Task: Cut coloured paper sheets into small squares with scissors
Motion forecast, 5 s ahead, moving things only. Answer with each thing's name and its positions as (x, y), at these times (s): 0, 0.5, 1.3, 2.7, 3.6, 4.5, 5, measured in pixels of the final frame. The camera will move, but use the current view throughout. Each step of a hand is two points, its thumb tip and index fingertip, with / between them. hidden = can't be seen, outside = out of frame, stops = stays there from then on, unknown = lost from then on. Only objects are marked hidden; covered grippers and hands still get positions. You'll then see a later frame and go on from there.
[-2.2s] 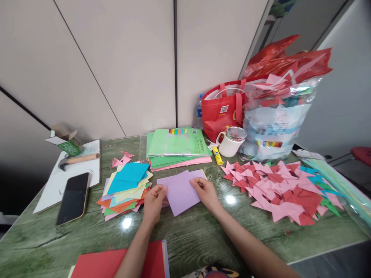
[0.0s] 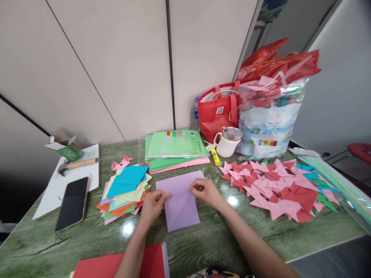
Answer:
purple paper sheet: (181, 210) (120, 175) (126, 178) stops
purple paper sheet: (179, 184) (179, 184) (183, 189) (167, 186) (179, 195) (179, 199) (178, 199)
left hand: (172, 194)/(168, 203) (128, 189)/(130, 192) (146, 185)/(149, 186) (162, 188)/(170, 181) (174, 193)/(171, 183) (172, 192)/(169, 185) (171, 191)/(167, 184)
right hand: (193, 190)/(190, 193) (180, 209)/(175, 187) (180, 200)/(178, 195) (179, 205)/(171, 201) (182, 193)/(186, 183) (186, 187)/(184, 190) (186, 187)/(185, 193)

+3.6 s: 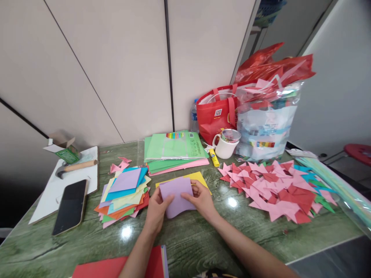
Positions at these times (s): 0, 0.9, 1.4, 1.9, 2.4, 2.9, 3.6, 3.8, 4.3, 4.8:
purple paper sheet: (178, 197) (179, 201) (177, 201) (178, 201) (177, 200) (177, 202) (170, 196) (171, 196) (172, 196) (176, 201)
left hand: (174, 195)/(170, 185) (172, 194)/(169, 187) (170, 194)/(166, 186) (172, 194)/(169, 186) (170, 193)/(172, 190) (170, 194)/(171, 191) (164, 191)/(163, 188) (165, 191)/(164, 188) (165, 191)/(165, 188) (170, 194)/(170, 190)
right hand: (182, 195)/(185, 185) (186, 189)/(184, 192) (185, 189)/(184, 195) (186, 188)/(185, 194) (186, 188)/(185, 194) (186, 188)/(185, 194) (183, 197)/(183, 199) (183, 196)/(184, 198) (183, 197)/(184, 199) (183, 198)/(184, 192)

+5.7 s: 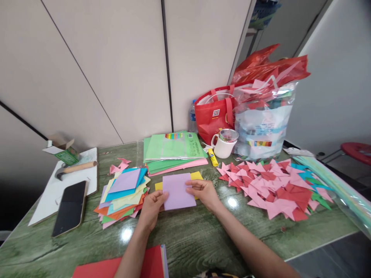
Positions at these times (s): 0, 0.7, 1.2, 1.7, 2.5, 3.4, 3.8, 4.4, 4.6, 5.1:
purple paper sheet: (178, 192) (178, 191) (177, 192) (190, 230) (186, 221) (188, 211) (177, 192) (127, 183) stops
yellow paper sheet: (195, 177) (195, 177) (195, 177) (195, 177) (195, 177) (195, 177) (195, 177) (195, 177) (178, 192) (181, 188)
left hand: (169, 193)/(171, 196) (173, 199)/(174, 197) (168, 193)/(171, 198) (184, 212)/(170, 221) (180, 209)/(171, 221) (176, 201)/(173, 211) (160, 191)/(162, 200) (131, 193)/(135, 190) (136, 192)/(140, 190) (143, 189)/(147, 189)
right hand: (186, 191)/(186, 185) (186, 191)/(186, 184) (184, 192)/(186, 187) (179, 209)/(176, 208) (188, 188)/(183, 186) (187, 186)/(186, 189) (191, 181)/(188, 182) (180, 207)/(176, 196) (181, 198)/(179, 198) (181, 198)/(180, 199)

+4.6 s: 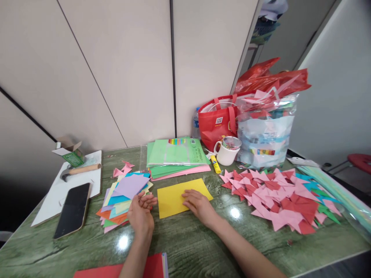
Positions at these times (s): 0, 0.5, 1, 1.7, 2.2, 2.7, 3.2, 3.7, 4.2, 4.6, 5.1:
yellow paper sheet: (181, 198) (184, 194) (177, 197) (175, 204) (177, 205) (176, 207) (176, 207) (176, 208) (179, 206) (181, 203) (181, 204)
left hand: (139, 196)/(143, 193) (147, 193)/(151, 193) (171, 196)/(178, 195) (173, 199)/(163, 188) (172, 199)/(166, 188) (169, 197)/(164, 191) (168, 197)/(164, 190) (169, 198)/(165, 192) (173, 199)/(167, 187) (180, 206)/(177, 198) (179, 205)/(179, 199)
right hand: (184, 204)/(181, 204) (184, 204)/(183, 205) (182, 211)/(178, 212) (181, 205)/(189, 198) (184, 200)/(187, 192) (184, 201)/(182, 198) (184, 201)/(181, 199) (185, 199)/(183, 198) (187, 195)/(186, 197) (189, 193)/(186, 194) (189, 192)/(186, 193)

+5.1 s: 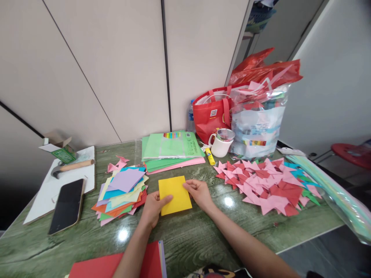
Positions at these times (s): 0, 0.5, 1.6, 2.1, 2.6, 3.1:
yellow paper sheet: (174, 195) (175, 196) (173, 194) (175, 191) (184, 211) (185, 220)
left hand: (173, 196)/(173, 191) (175, 198)/(175, 193) (172, 195)/(173, 191) (169, 192)/(172, 192) (180, 202)/(174, 212) (179, 206)/(172, 214)
right hand: (183, 184)/(181, 185) (183, 187)/(181, 185) (180, 194)/(180, 188) (181, 191)/(181, 187) (178, 199)/(172, 189) (177, 202)/(179, 201)

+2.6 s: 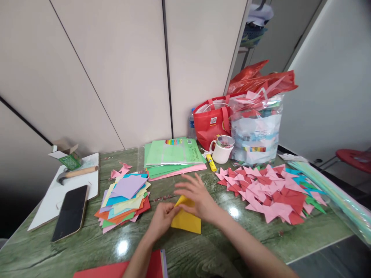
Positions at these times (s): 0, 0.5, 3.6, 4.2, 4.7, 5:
purple paper sheet: (129, 187) (129, 187) (129, 187) (129, 187) (139, 175) (175, 183)
yellow paper sheet: (187, 218) (188, 226) (136, 203) (133, 205) (150, 197) (180, 204)
stack of coloured paper squares: (123, 202) (123, 202) (124, 200) (125, 198) (136, 182) (170, 190)
left hand: (183, 208)/(177, 218) (182, 212)/(175, 221) (125, 194)/(127, 186) (124, 198)/(126, 191) (130, 194)/(101, 183) (160, 203)/(150, 188)
right hand: (180, 205)/(175, 195) (180, 208)/(182, 207) unknown

